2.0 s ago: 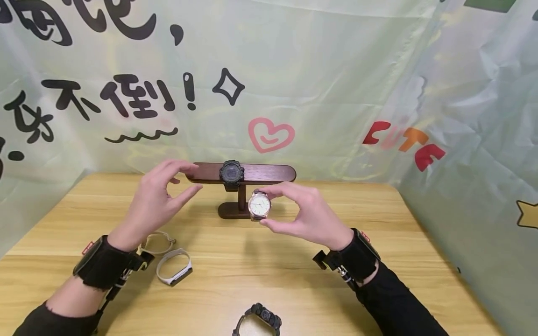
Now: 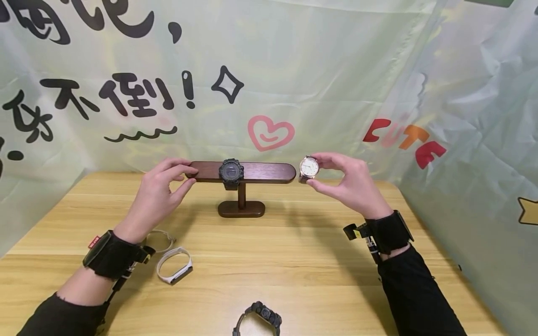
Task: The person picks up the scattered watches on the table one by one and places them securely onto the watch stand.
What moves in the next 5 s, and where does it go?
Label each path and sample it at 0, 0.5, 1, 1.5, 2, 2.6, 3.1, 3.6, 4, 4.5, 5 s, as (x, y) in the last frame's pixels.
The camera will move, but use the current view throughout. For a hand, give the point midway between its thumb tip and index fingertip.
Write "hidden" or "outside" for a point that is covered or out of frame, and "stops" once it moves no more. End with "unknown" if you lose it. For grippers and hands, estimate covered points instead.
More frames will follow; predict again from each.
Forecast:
white-dial watch with brown strap: (308, 168) (305, 171) (298, 173) (291, 172) (287, 172) (279, 171) (269, 171) (260, 171) (256, 171) stops
right hand: (316, 172) (312, 175) (304, 176) (298, 174) (293, 175) (285, 174) (275, 174) (266, 173) (262, 173) (259, 173) (258, 173)

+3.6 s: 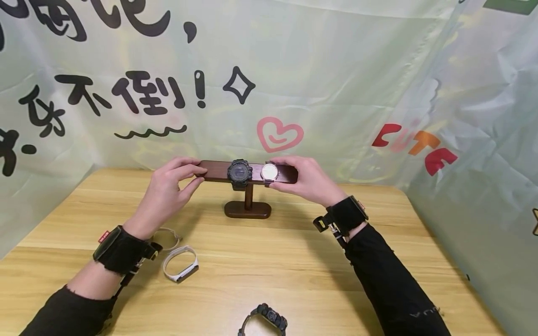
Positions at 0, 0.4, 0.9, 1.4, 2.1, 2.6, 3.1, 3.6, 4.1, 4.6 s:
left hand: (207, 176) (206, 176) (207, 175) (207, 175) (207, 176) (207, 176) (207, 177) (209, 178) (208, 181) (208, 189)
right hand: (275, 175) (271, 174) (267, 174) (266, 174) (266, 174) (269, 174) (270, 175) (275, 178) (274, 187) (265, 210)

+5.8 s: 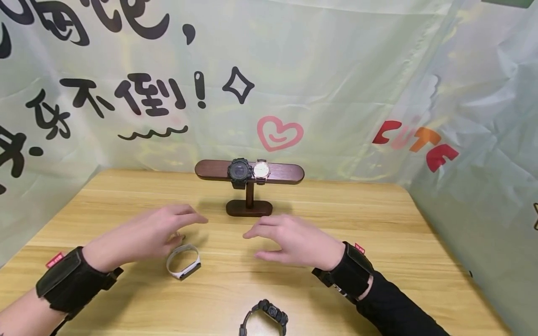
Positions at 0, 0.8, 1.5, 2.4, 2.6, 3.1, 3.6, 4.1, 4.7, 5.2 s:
white fitness band with black screen: (184, 262) (184, 262) (187, 264) (193, 263) (201, 258) (213, 236) (225, 224) (237, 216) (255, 215) (261, 214)
left hand: (195, 230) (189, 252) (185, 261) (194, 261) (204, 257) (217, 237) (230, 225) (240, 220) (256, 221) (262, 219)

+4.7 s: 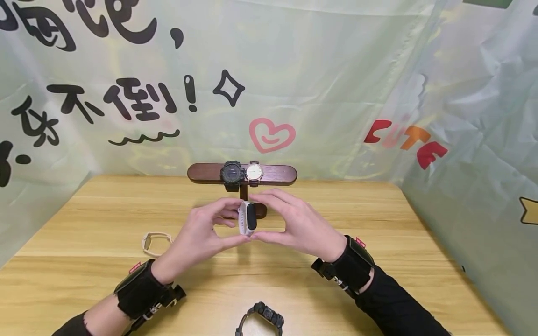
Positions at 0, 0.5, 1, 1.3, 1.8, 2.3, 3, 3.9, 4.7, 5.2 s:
white fitness band with black screen: (248, 217) (254, 216) (255, 217) (259, 214) (273, 200) (291, 187) (306, 177) (302, 178) (287, 176) (279, 176)
left hand: (249, 223) (255, 221) (255, 221) (250, 216) (235, 203) (209, 183) (194, 177) stops
right hand: (255, 220) (256, 218) (257, 219) (261, 215) (278, 203) (294, 189) (310, 179) (304, 179) (289, 178) (281, 177)

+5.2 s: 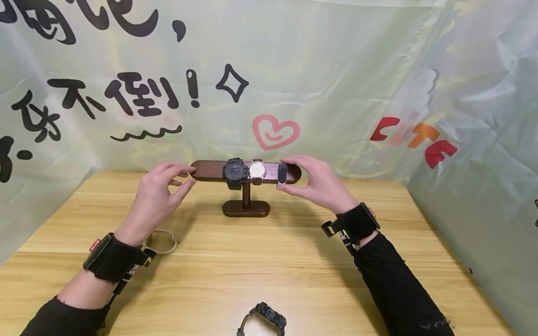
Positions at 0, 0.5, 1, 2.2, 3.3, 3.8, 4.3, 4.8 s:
white fitness band with black screen: (282, 175) (274, 174) stops
left hand: (196, 176) (196, 176) (197, 177) (196, 176) (202, 179) (214, 192) (225, 215) (228, 222)
right hand: (284, 176) (275, 175) (272, 174) (274, 174) (276, 214) (274, 264) (269, 308) (261, 326)

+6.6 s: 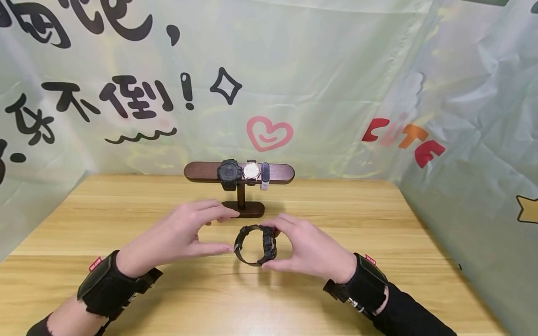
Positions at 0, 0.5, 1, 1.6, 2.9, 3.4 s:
left hand: (240, 235) (249, 238) (251, 242) (248, 240) (252, 239) (257, 241)

